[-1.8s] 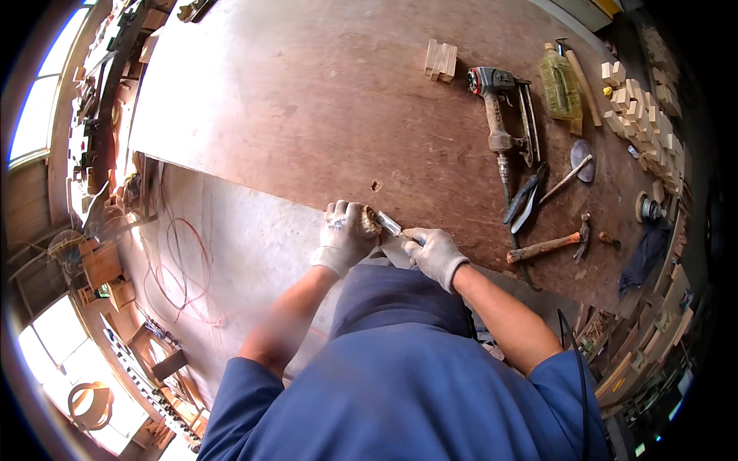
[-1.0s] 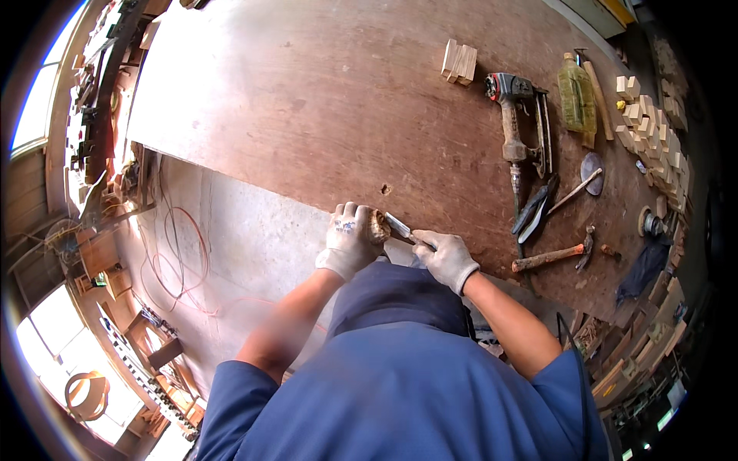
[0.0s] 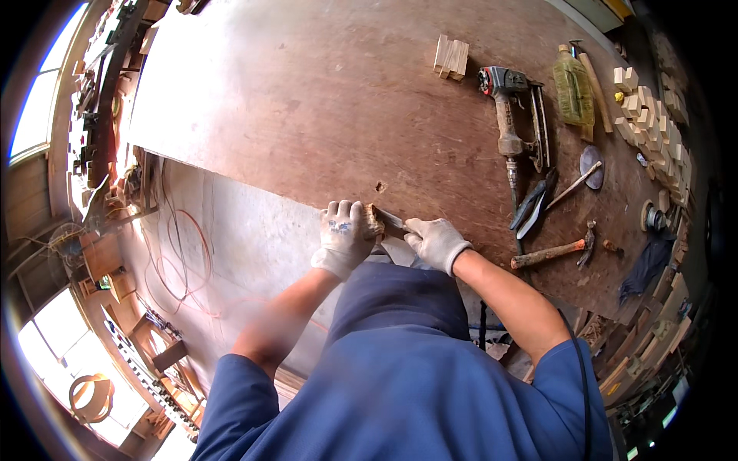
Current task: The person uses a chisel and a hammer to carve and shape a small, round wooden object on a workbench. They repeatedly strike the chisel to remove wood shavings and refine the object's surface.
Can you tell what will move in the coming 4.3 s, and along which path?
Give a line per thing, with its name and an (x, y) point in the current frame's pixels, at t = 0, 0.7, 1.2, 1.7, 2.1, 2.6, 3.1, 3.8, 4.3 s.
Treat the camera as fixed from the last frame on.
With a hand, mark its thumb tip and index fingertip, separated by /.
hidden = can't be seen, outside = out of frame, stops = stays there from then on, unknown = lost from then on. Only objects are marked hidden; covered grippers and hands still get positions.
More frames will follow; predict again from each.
small round hollow wooden piece: (371, 220) (371, 219) (370, 218) (356, 221) (376, 212) (364, 224) stops
blue-handled metal carving blade: (402, 228) (400, 227) (399, 229) (382, 232) (414, 228) (409, 235) (403, 241) (398, 239) (397, 235)
left hand: (372, 229)/(363, 209) (373, 228)/(362, 208) (373, 227)/(362, 207) (374, 231)/(353, 207) (394, 227)/(365, 191) (372, 241)/(349, 209) (369, 236)/(353, 210) stops
right hand: (409, 236)/(409, 230) (405, 238)/(402, 236) (405, 236)/(407, 230) (394, 241)/(399, 236) (431, 245)/(429, 225) (415, 247)/(415, 245) (410, 245)/(407, 256) (400, 245)/(397, 249) (404, 245)/(403, 241)

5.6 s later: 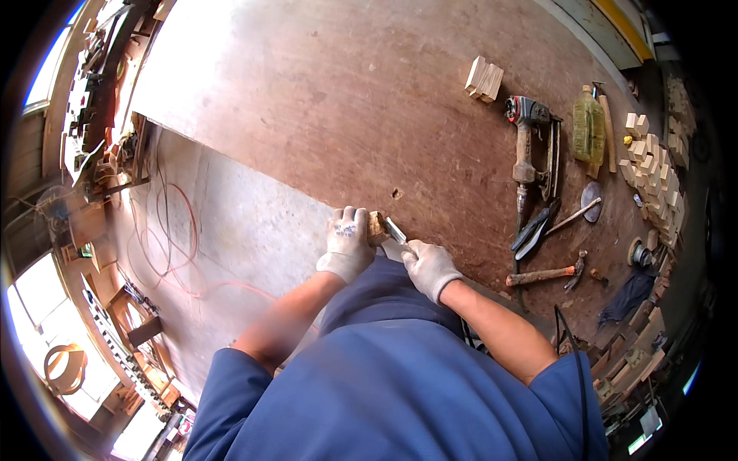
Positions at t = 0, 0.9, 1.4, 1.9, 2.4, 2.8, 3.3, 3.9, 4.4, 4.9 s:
blue-handled metal carving blade: (404, 242) (403, 241) (407, 240) (404, 234) (399, 229) (402, 229) (400, 218) (393, 232) (416, 227) (415, 240)
left hand: (369, 241)/(367, 216) (365, 234)/(363, 212) (367, 237)/(364, 213) (369, 235)/(364, 213) (361, 229)/(360, 209) (364, 231)/(362, 210) (365, 228)/(361, 208) (378, 230)/(368, 205) (388, 229)/(362, 192) (391, 238)/(373, 207)
right hand: (405, 250)/(407, 249) (406, 252)/(405, 255) (408, 247)/(404, 258) (409, 245)/(410, 243) (408, 243)/(406, 231) (406, 240)/(403, 236) (409, 232)/(407, 228) (402, 250)/(408, 236) (423, 247)/(427, 234) (422, 255)/(426, 249)

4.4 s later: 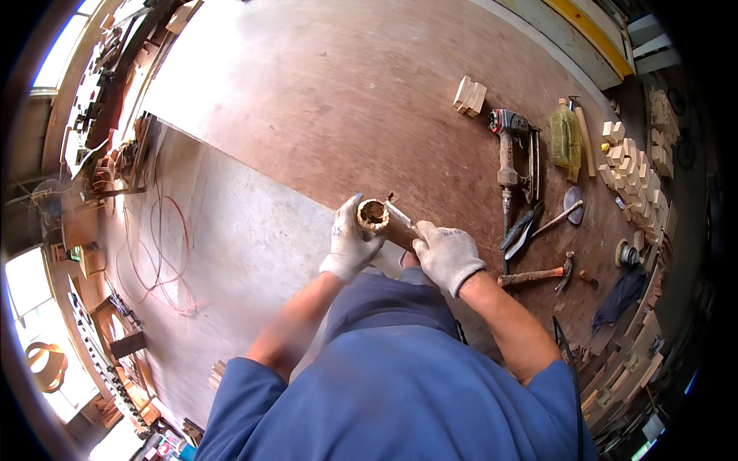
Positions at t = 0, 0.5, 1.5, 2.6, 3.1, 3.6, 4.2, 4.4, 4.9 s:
blue-handled metal carving blade: (411, 225) (410, 238) (399, 238) (393, 236) (391, 237) (391, 232) (390, 236) (392, 233) (394, 232)
left hand: (383, 232)/(360, 196) (386, 241)/(369, 210) (372, 239)/(362, 218) (363, 228)/(355, 211) (365, 238)/(359, 214) (365, 233)/(358, 212) stops
right hand: (418, 242)/(421, 232) (417, 250)/(420, 248) (401, 242)/(401, 256) (396, 242)/(394, 254) (392, 242)/(391, 251) (393, 241)/(401, 241) (390, 241)/(392, 248) (394, 240)/(400, 241) (399, 241)/(397, 240)

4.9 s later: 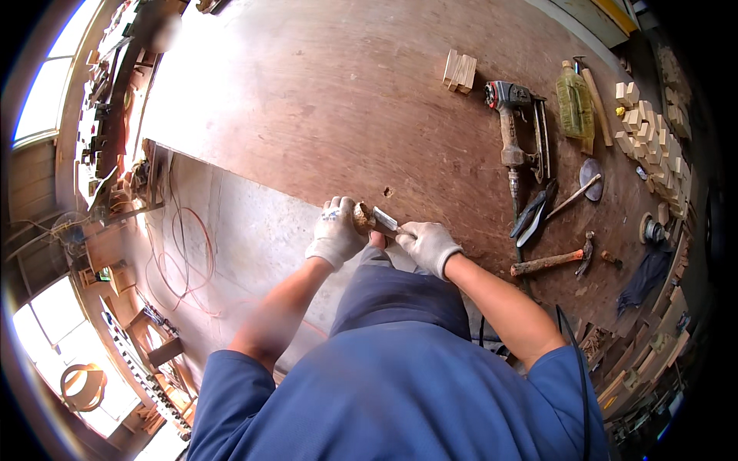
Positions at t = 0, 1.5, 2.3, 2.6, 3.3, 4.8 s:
blue-handled metal carving blade: (397, 228) (392, 227) (380, 233) (395, 219) (389, 222) (402, 238)
right hand: (402, 238)/(401, 235) (396, 238)/(402, 232) (386, 242)/(391, 237) (402, 230)/(408, 226) (393, 234)/(397, 229) (402, 242)/(401, 252)

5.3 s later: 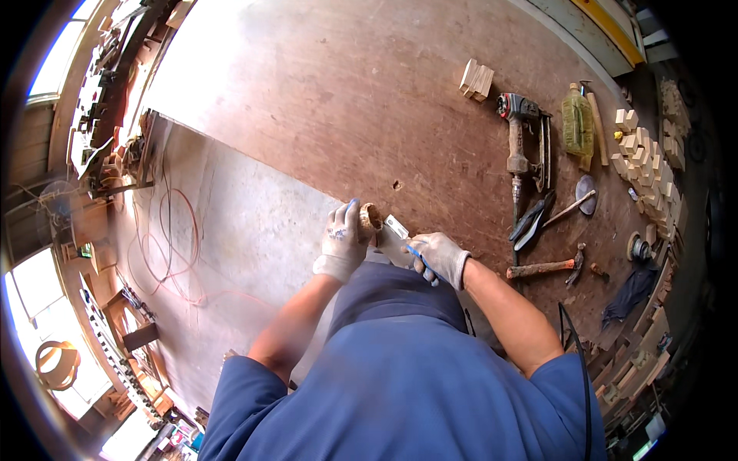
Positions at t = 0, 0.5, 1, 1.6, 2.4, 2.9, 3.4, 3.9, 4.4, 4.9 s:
blue-handled metal carving blade: (408, 241) (405, 240) (402, 236) (395, 226) (399, 231) (394, 228) (390, 222) (398, 223) stops
right hand: (409, 242)/(404, 253) (408, 243)/(402, 254) (400, 241)/(399, 253) (405, 237)/(405, 230) (398, 235)/(397, 248) (397, 235)/(396, 247) (400, 231)/(404, 226) (398, 230)/(395, 241) (399, 234)/(402, 250) (395, 233)/(394, 243)

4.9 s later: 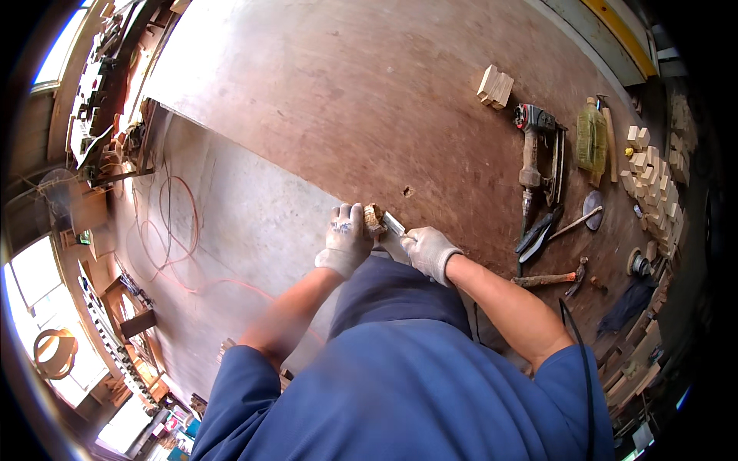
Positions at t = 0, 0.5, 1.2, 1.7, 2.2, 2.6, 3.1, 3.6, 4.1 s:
blue-handled metal carving blade: (404, 234) (401, 231) (401, 229) (404, 227) (400, 226) (397, 219) (398, 222) (400, 230) (399, 232)
right hand: (403, 240)/(400, 249) (402, 240)/(402, 251) (408, 239)/(407, 231) (402, 231)/(401, 240) (403, 235)/(406, 241) (409, 229)/(413, 226) (400, 232)/(403, 238) (401, 234)/(398, 248) (397, 238)/(401, 250)

